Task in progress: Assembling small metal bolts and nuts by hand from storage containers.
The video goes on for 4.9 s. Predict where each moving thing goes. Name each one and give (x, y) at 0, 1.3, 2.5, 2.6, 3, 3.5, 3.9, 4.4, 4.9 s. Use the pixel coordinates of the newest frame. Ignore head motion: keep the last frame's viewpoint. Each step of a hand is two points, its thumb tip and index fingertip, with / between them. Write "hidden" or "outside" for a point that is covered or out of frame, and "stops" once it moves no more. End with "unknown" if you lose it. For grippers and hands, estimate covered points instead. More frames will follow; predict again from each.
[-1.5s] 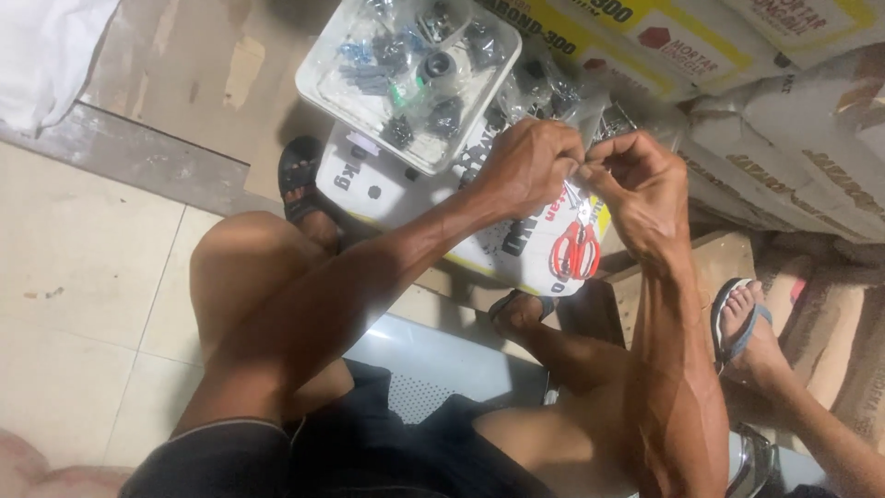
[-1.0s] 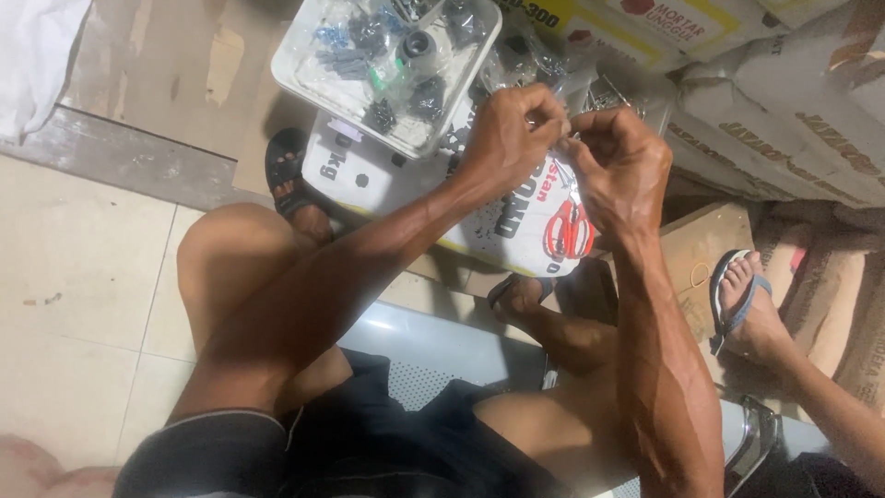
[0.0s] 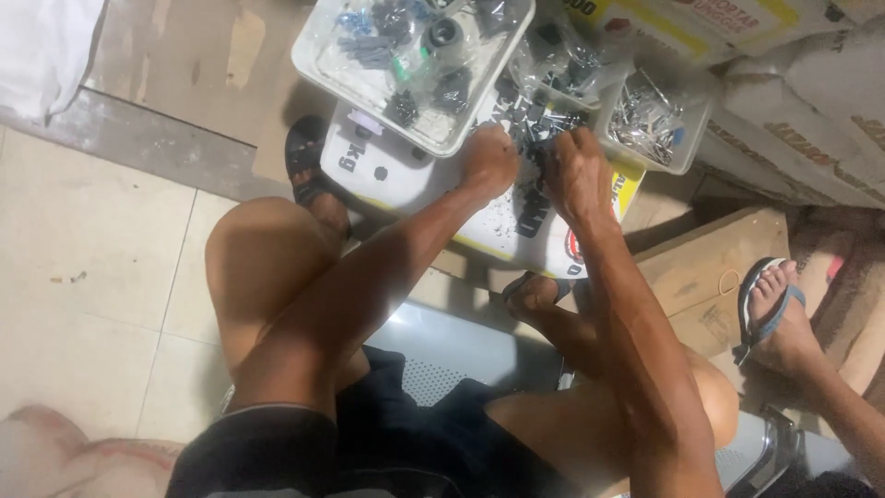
small metal bolt: hidden (608, 117) (603, 143) (596, 155) (594, 174) hidden hidden hidden hidden
small metal bolt: hidden hidden hidden hidden hidden hidden hidden (650, 137) (597, 143)
left hand: (508, 148)/(507, 153) (583, 121)/(580, 137) (584, 116)/(585, 134) (580, 143)/(572, 151) (526, 146)/(524, 144) (581, 49)/(588, 53) (550, 78)/(563, 80) (592, 126)/(593, 150) (586, 136)/(611, 107)
right hand: (551, 157)/(557, 156) (610, 128)/(616, 110) (606, 139)/(611, 144) (582, 161)/(592, 153) (577, 174)/(581, 166) (540, 114)/(530, 128) (551, 135)/(551, 142) (652, 138)/(659, 122) (598, 147)/(600, 143)

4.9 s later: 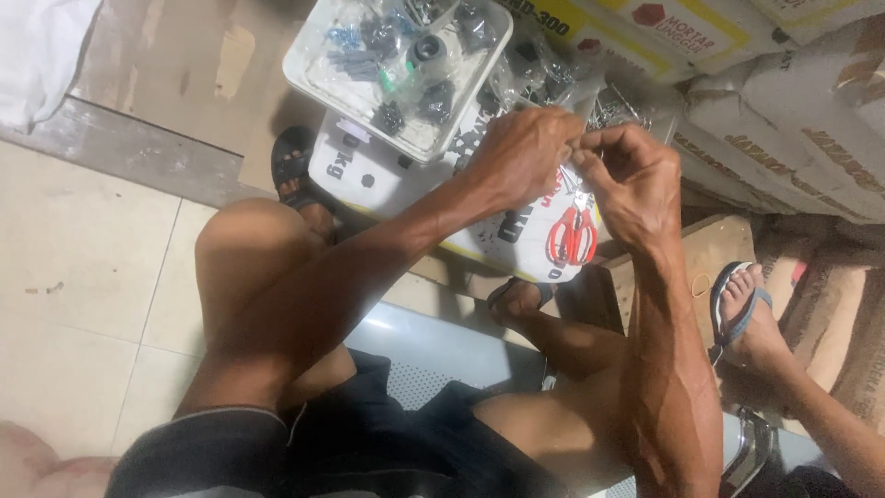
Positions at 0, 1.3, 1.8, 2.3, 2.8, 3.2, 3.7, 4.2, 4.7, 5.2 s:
small metal bolt: hidden hidden hidden (576, 165) (660, 176) (654, 174) (618, 163) (605, 156) (594, 157) (593, 148)
small black nut: hidden hidden hidden hidden hidden hidden hidden (576, 101) (589, 110) (588, 141)
left hand: (566, 144)/(588, 117) (557, 108)/(567, 117) (561, 109)/(568, 121) (552, 130)/(545, 149) (496, 163)/(496, 162) (487, 162)/(495, 158) (562, 143)/(574, 133) (577, 104)/(578, 96) (589, 112)/(590, 111) (594, 138)/(593, 145)
right hand: (576, 152)/(578, 148) (561, 190)/(562, 184) (540, 175)/(537, 167) (583, 159)/(580, 160) (671, 172)/(664, 170) (663, 167)/(656, 166) (633, 157)/(625, 150) (619, 153)/(617, 149) (600, 157)/(598, 152) (590, 149)/(623, 122)

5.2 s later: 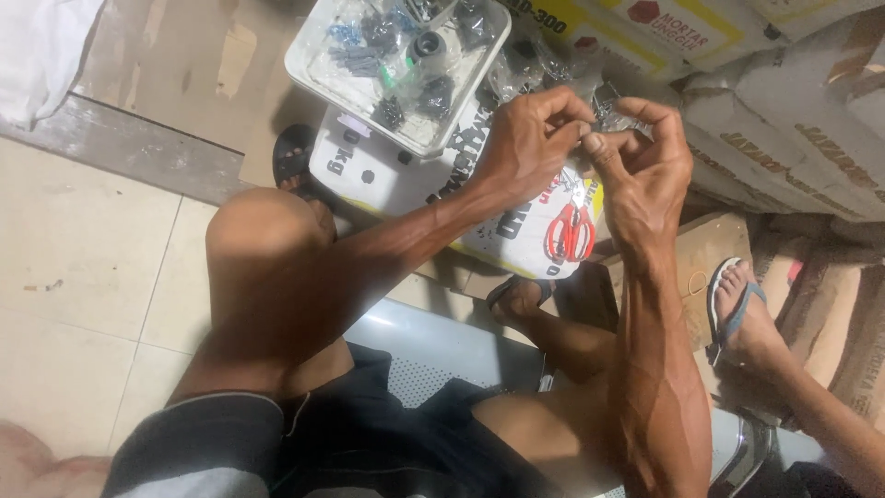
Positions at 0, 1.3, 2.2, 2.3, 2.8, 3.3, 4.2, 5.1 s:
small metal bolt: hidden hidden (612, 128) (608, 136) (597, 147) (621, 167) (605, 167) (577, 136)
left hand: (590, 126)/(588, 132) (575, 127)/(576, 128) (570, 123)/(573, 137) (569, 130)/(577, 139) (577, 134)/(577, 149) (519, 146)/(525, 167) (530, 136)/(536, 140) (569, 123)/(578, 120)
right hand: (584, 134)/(617, 108) (510, 145)/(512, 142) (611, 129)/(621, 117) (598, 140)/(610, 130) (598, 143)/(605, 149) (607, 159)/(619, 163) (597, 169)/(602, 166) (582, 140)/(587, 146)

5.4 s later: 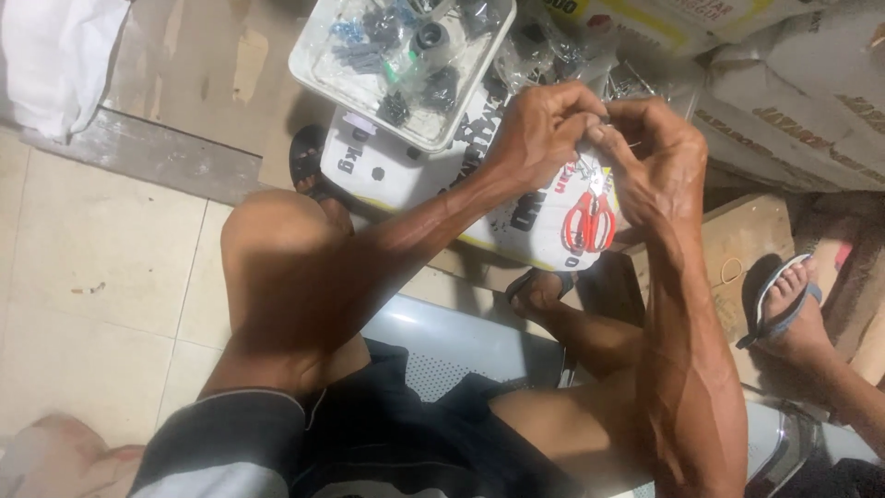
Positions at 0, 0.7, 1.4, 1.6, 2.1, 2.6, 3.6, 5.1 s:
small metal bolt: hidden hidden hidden (593, 119) (622, 109) (585, 136) hidden hidden
left hand: (597, 119)/(603, 124) (576, 122)/(575, 130) (578, 127)/(581, 131) (573, 132)/(586, 130) (580, 105)/(579, 123) (553, 133)/(576, 140) (531, 129)/(534, 132) (584, 117)/(591, 139)
right hand: (597, 125)/(602, 117) (565, 151)/(574, 172) (567, 139)/(554, 148) (594, 128)/(606, 111) (624, 114)/(631, 111) (584, 145)/(588, 140) (574, 166)/(570, 155) (631, 131)/(636, 121)

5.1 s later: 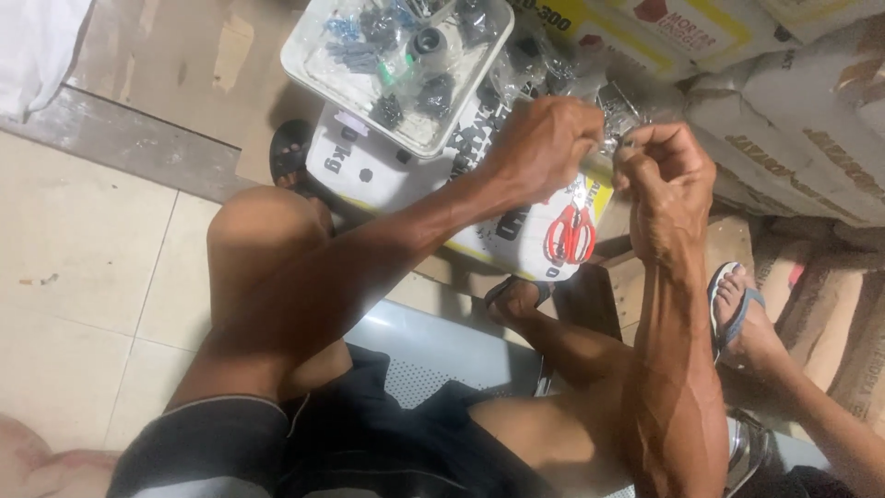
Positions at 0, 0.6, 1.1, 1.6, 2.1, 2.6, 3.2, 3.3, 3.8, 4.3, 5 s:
small metal bolt: (624, 144) (595, 148) (567, 176) hidden hidden hidden hidden hidden hidden hidden hidden
small metal bolt: hidden hidden hidden hidden hidden (608, 151) (583, 157) (584, 152) (584, 165) (557, 181) hidden
left hand: (577, 135)/(584, 158) (588, 142)/(586, 148) (537, 143)/(534, 149) (557, 109)/(558, 123) (559, 102)/(553, 120) (575, 150)/(582, 158) (563, 153)/(562, 167) (567, 151)/(564, 162) (566, 142)/(574, 146) (540, 161)/(542, 151) (556, 138)/(560, 143)
right hand: (624, 154)/(630, 145) (587, 155)/(600, 147) (559, 183)/(567, 178) (544, 161)/(543, 169) (504, 150)/(500, 146) (619, 154)/(617, 148) (584, 164)/(588, 151) (587, 160)/(592, 145) (585, 163)/(587, 162) (554, 188)/(558, 182) (550, 176)/(552, 168)

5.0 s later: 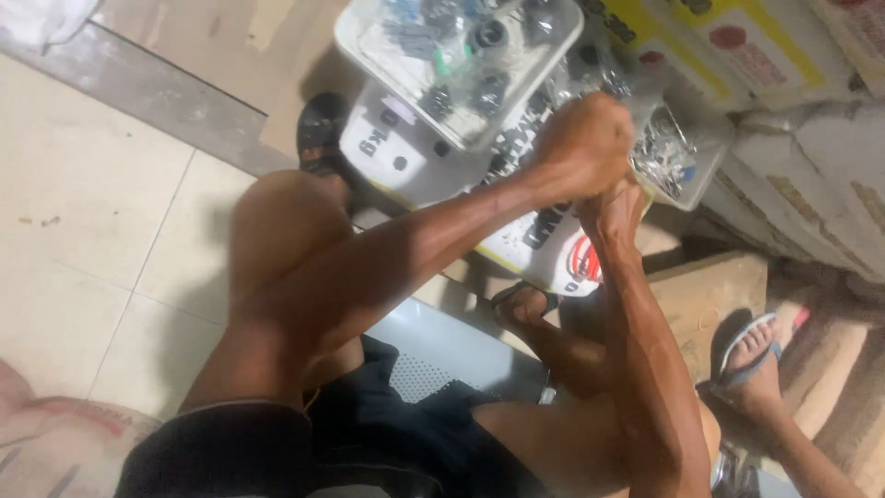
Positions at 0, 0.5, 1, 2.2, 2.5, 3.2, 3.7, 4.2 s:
small metal bolt: hidden hidden (686, 196) (674, 166) hidden hidden hidden hidden
left hand: (615, 157)/(617, 162) (632, 139)/(630, 155) (655, 182)/(667, 190) (669, 170)/(666, 167) (668, 214)/(645, 143) (595, 156)/(590, 166) (610, 128)/(609, 121) (616, 130)/(617, 128)
right hand: (587, 190)/(590, 182) (573, 172)/(571, 157) (697, 205)/(698, 185) (685, 171)/(684, 180) (649, 185)/(659, 206) (589, 184)/(597, 177) (579, 179)/(584, 160) (579, 177)/(580, 177)

